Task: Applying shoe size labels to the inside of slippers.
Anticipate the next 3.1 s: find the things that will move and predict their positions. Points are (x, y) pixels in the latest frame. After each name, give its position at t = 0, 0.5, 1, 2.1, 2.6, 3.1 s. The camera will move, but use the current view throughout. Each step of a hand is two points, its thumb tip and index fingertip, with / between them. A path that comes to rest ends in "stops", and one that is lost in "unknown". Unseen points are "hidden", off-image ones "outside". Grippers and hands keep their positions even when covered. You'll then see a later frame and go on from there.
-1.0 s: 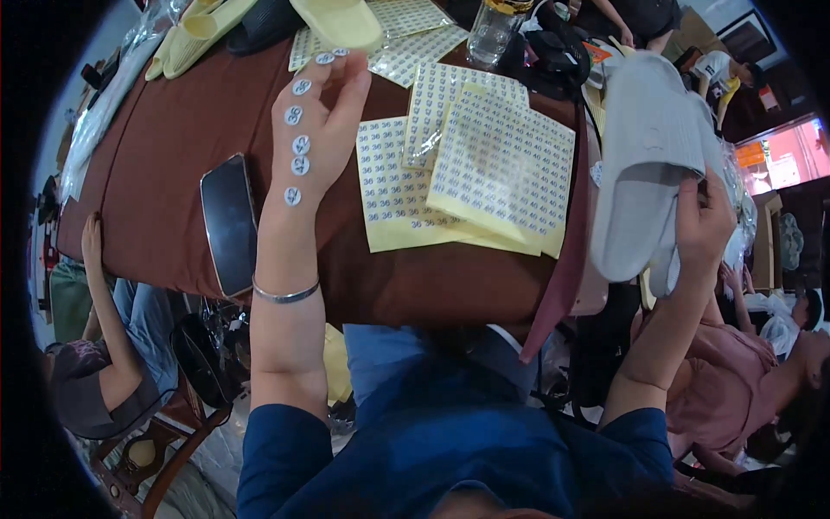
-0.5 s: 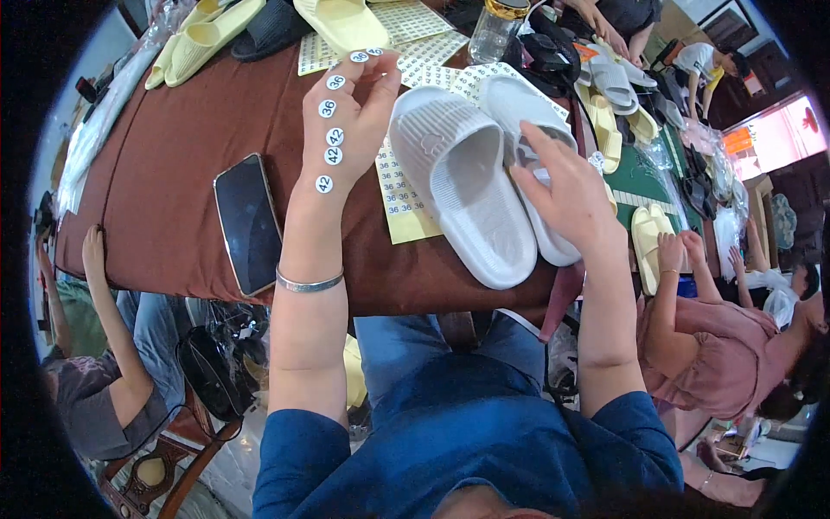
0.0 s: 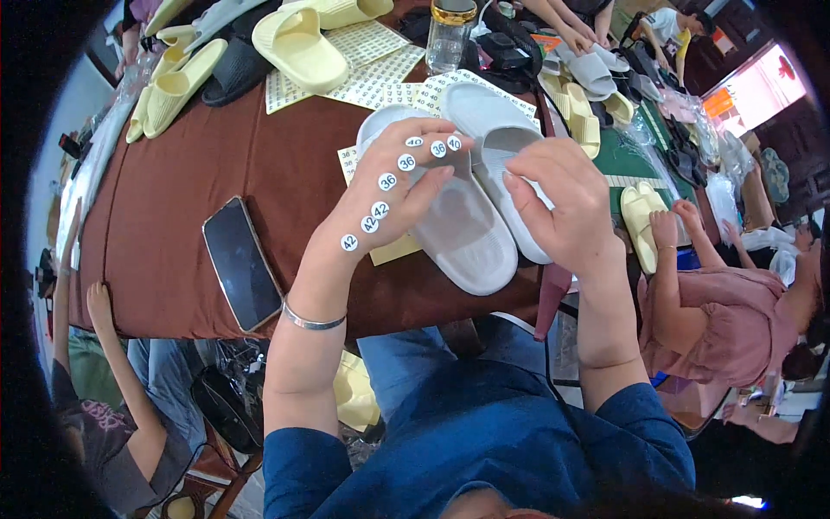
left hand: (444, 172)/(466, 146) (435, 169)/(487, 131) (442, 180)/(477, 139) (440, 193)/(465, 133) (440, 194)/(472, 153) (446, 197)/(473, 157)
right hand: (514, 177)/(515, 167) (520, 150)/(521, 138) (568, 140)/(570, 131) (498, 192)/(496, 174) (497, 152)/(491, 134) (497, 170)/(489, 150)

